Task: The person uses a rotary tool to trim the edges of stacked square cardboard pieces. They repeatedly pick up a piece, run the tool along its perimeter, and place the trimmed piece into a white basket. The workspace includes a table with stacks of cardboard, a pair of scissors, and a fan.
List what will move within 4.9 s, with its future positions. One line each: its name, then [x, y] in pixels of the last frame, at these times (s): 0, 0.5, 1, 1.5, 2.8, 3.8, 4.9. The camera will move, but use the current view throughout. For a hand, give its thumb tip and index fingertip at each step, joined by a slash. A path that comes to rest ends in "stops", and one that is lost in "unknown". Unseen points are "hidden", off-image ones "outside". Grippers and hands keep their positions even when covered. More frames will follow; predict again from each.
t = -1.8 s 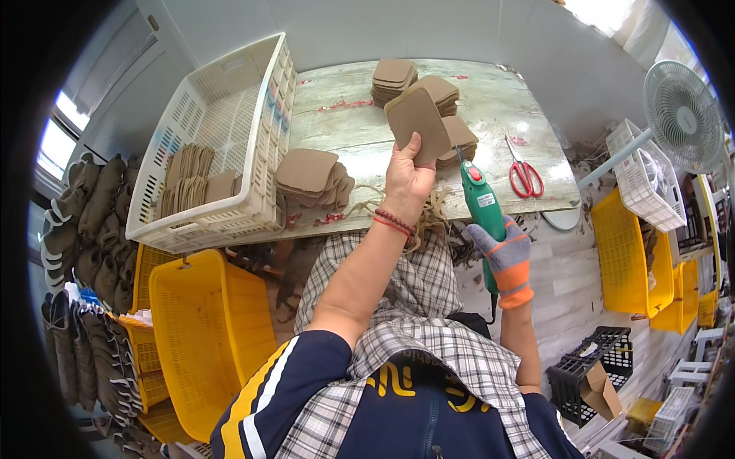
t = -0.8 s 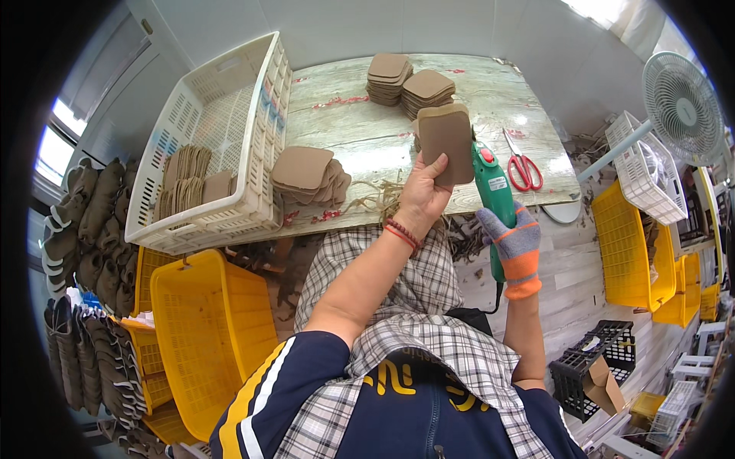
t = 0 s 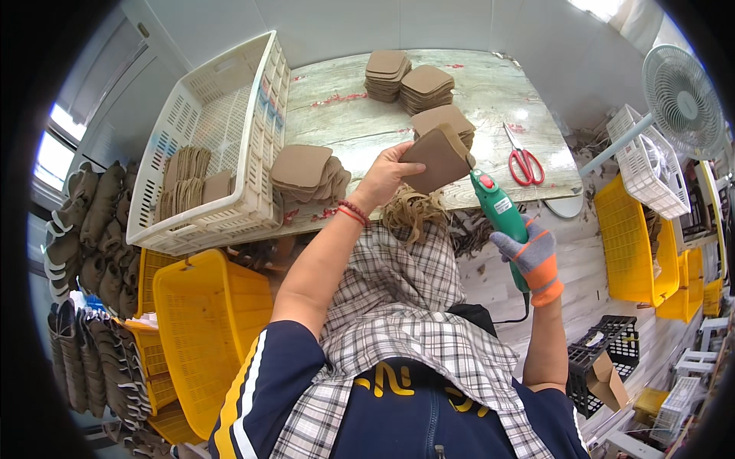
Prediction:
green electric cutter: [501, 212] [486, 217] [484, 229] [478, 234] [471, 230] [496, 204] [490, 180]
brown rounded square piece: [436, 160] [430, 195] [409, 192] [407, 202] [344, 168] [300, 162] [300, 162]
brown rounded square piece: [444, 119] [444, 119] [444, 119] [444, 119] [444, 119] [434, 103] [439, 141]
left hand: [424, 167]/[431, 148] [422, 199]/[431, 181] [404, 179]/[400, 172] [406, 189]/[405, 180] [340, 150]/[343, 140] [433, 112]/[424, 107] [439, 149]/[436, 137]
right hand: [492, 237]/[503, 226] [475, 240]/[487, 229] [480, 251]/[486, 243] [475, 258]/[483, 250] [468, 257]/[476, 241] [486, 221]/[494, 220] [476, 201]/[488, 196]

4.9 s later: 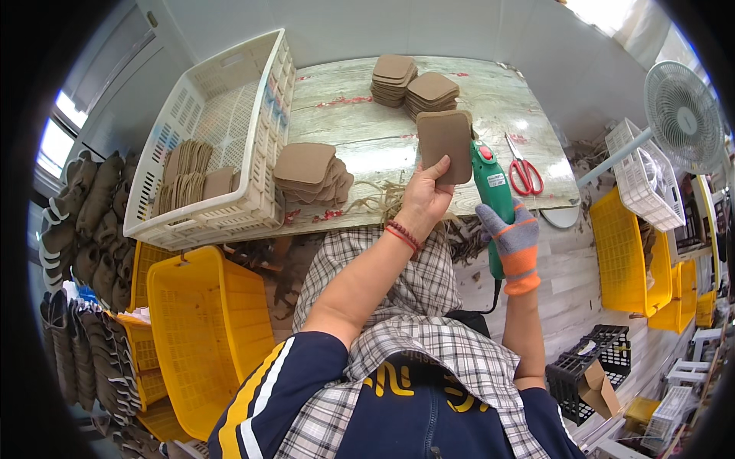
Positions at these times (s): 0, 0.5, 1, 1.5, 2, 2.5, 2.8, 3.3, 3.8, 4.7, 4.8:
green electric cutter: [493, 188] [504, 208] [488, 221] [486, 226] [479, 233] [472, 235] [467, 232] [485, 226] [495, 224] [493, 214] [490, 209]
brown rounded square piece: [444, 148] [440, 155] [430, 189] [412, 185] [404, 191] [408, 208] [410, 218] [317, 156] [304, 161] stops
brown rounded square piece: [455, 135] [455, 135] [455, 135] [455, 135] [455, 135] [455, 135] [455, 135] [455, 135] [455, 135] [441, 125] [430, 126]
left hand: [444, 156]/[441, 144] [430, 167]/[433, 150] [422, 196]/[429, 179] [403, 177]/[404, 167] [398, 177]/[402, 169] [411, 197]/[415, 186] [413, 210]/[418, 201] [312, 137]/[313, 124] [439, 136]/[418, 122] [440, 130]/[429, 123] [431, 133]/[422, 124]
right hand: [479, 208]/[490, 204] [495, 231]/[503, 224] [477, 244]/[491, 232] [480, 247]/[487, 242] [476, 259]/[483, 251] [469, 260]/[476, 252] [466, 257]/[472, 247] [481, 249]/[485, 241] [486, 241]/[493, 239] [481, 230]/[490, 228] [478, 227]/[488, 222]

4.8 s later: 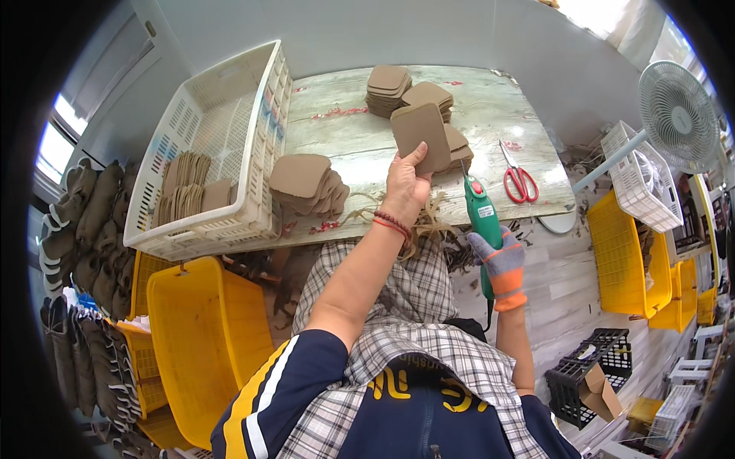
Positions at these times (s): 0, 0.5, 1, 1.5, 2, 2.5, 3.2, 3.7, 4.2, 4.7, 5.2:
green electric cutter: [483, 218] [481, 218] [494, 206] [503, 227] [486, 237] [484, 237] [476, 248] [470, 250] [466, 243] [483, 236] [486, 239]
brown rounded square piece: [420, 139] [428, 150] [452, 177] [440, 178] [430, 202] [415, 211] [403, 208] [409, 222] [412, 233] [301, 166] [299, 171]
left hand: [423, 144]/[415, 135] [429, 157]/[428, 147] [455, 185]/[452, 169] [433, 188]/[438, 169] [422, 211]/[431, 192] [408, 207]/[410, 191] [402, 194]/[402, 187] [413, 210]/[415, 201] [418, 226]/[424, 214] [293, 146]/[292, 135] [431, 146]/[415, 138]
right hand: [471, 236]/[482, 231] [465, 238]/[479, 232] [480, 225]/[491, 220] [493, 248]/[502, 243] [474, 259]/[488, 247] [476, 259]/[484, 252] [473, 273]/[481, 264] [467, 272]/[476, 264] [462, 268]/[469, 256] [477, 256]/[483, 250] [479, 257]/[486, 254]

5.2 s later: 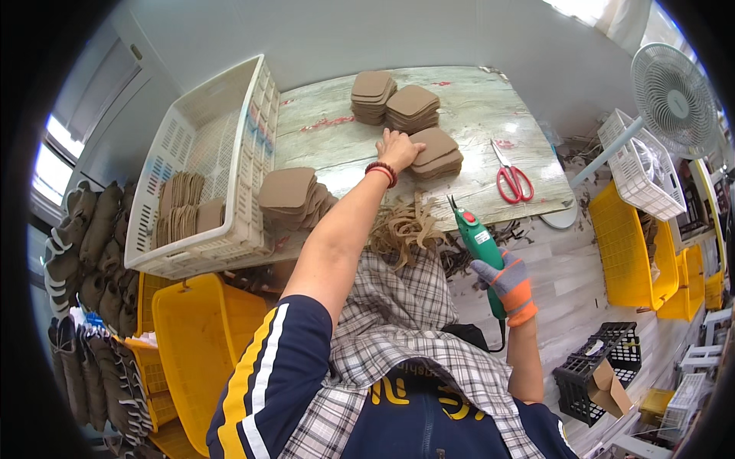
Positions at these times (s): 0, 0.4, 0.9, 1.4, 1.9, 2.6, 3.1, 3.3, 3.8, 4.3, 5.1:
green electric cutter: [481, 244] [487, 229] [474, 227] [489, 209] [490, 229] [477, 239] [477, 244] [473, 249] [464, 256] [461, 253] [471, 244]
brown rounded square piece: [433, 146] [419, 133] [428, 151] [437, 173] [423, 172] [418, 209] [402, 211] [395, 215] [398, 223] [405, 236] [287, 181]
right hand: [474, 263]/[482, 259] [476, 247]/[486, 243] [459, 252]/[476, 240] [472, 232]/[487, 226] [478, 254]/[490, 244] [466, 264]/[481, 249] [469, 269]/[478, 259] [467, 275]/[475, 264] [461, 281]/[473, 271] [457, 277]/[467, 266] [466, 269]/[474, 258]

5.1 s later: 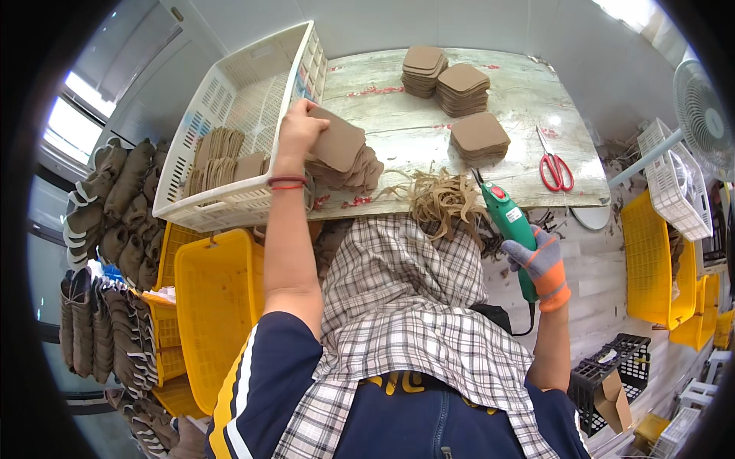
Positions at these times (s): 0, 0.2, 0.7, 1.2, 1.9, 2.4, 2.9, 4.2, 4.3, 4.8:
green electric cutter: [511, 221] [519, 225] [524, 223] [514, 204] [521, 195] [539, 194] [523, 220] [505, 235] [505, 235] [498, 231]
brown rounded square piece: [479, 132] [479, 132] [490, 128] [453, 113] [474, 139] [484, 152] [465, 167] [439, 195] [439, 195] [441, 210]
left hand: [322, 121]/[317, 111] [395, 113]/[385, 94] [478, 132]/[466, 124] [454, 123]/[450, 115] [473, 148]/[473, 138] [481, 165]/[477, 148] [455, 174]/[460, 157] [439, 181]/[441, 173] [440, 182]/[442, 174] [445, 199]/[450, 187]
right hand: [504, 246]/[512, 237] [511, 244]/[519, 241] [512, 238]/[522, 236] [498, 225]/[515, 218] [504, 214]/[519, 211] [524, 215]/[534, 210] [512, 243]/[528, 232] [500, 260]/[509, 250] [500, 260]/[509, 250] [492, 255]/[501, 246]

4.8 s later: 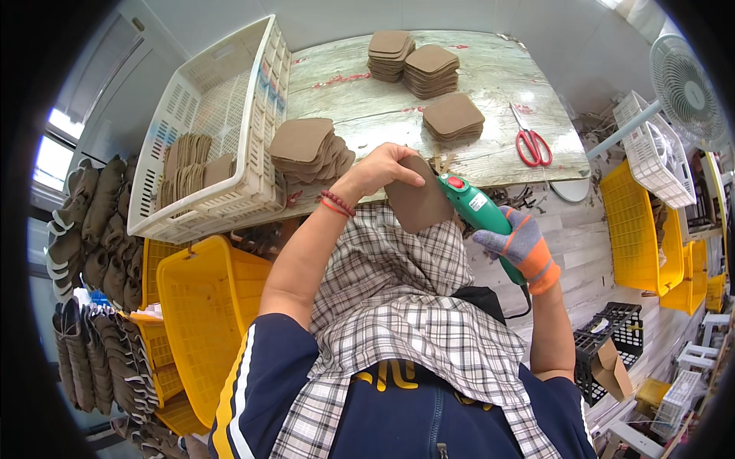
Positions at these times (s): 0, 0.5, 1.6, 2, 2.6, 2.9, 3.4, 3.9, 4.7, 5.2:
green electric cutter: [479, 211] [472, 211] [475, 216] [469, 214] [468, 210] [487, 206] [493, 204] [503, 199] [496, 180] [508, 168]
brown rounded square piece: [418, 195] [413, 200] [412, 198] [417, 202] [420, 208] [335, 139] [300, 140] stops
brown rounded square piece: [452, 114] [452, 114] [452, 114] [452, 114] [452, 114] [452, 114] [452, 114] [457, 91] [425, 104] [452, 132]
left hand: [421, 183]/[425, 170] [416, 188]/[422, 177] [413, 170]/[418, 172] [419, 172]/[423, 174] [425, 179]/[427, 183] [320, 113]/[325, 113] [427, 112]/[412, 97] [447, 112]/[435, 105] [440, 120]/[436, 109] [460, 146]/[457, 133]
right hand: [475, 237]/[484, 226] [469, 237]/[478, 227] [470, 239]/[480, 228] [463, 239]/[476, 226] [461, 235]/[472, 222] [479, 228]/[488, 220] [484, 223]/[494, 220] [492, 215]/[501, 214] [482, 201]/[494, 197] [494, 187]/[505, 183]

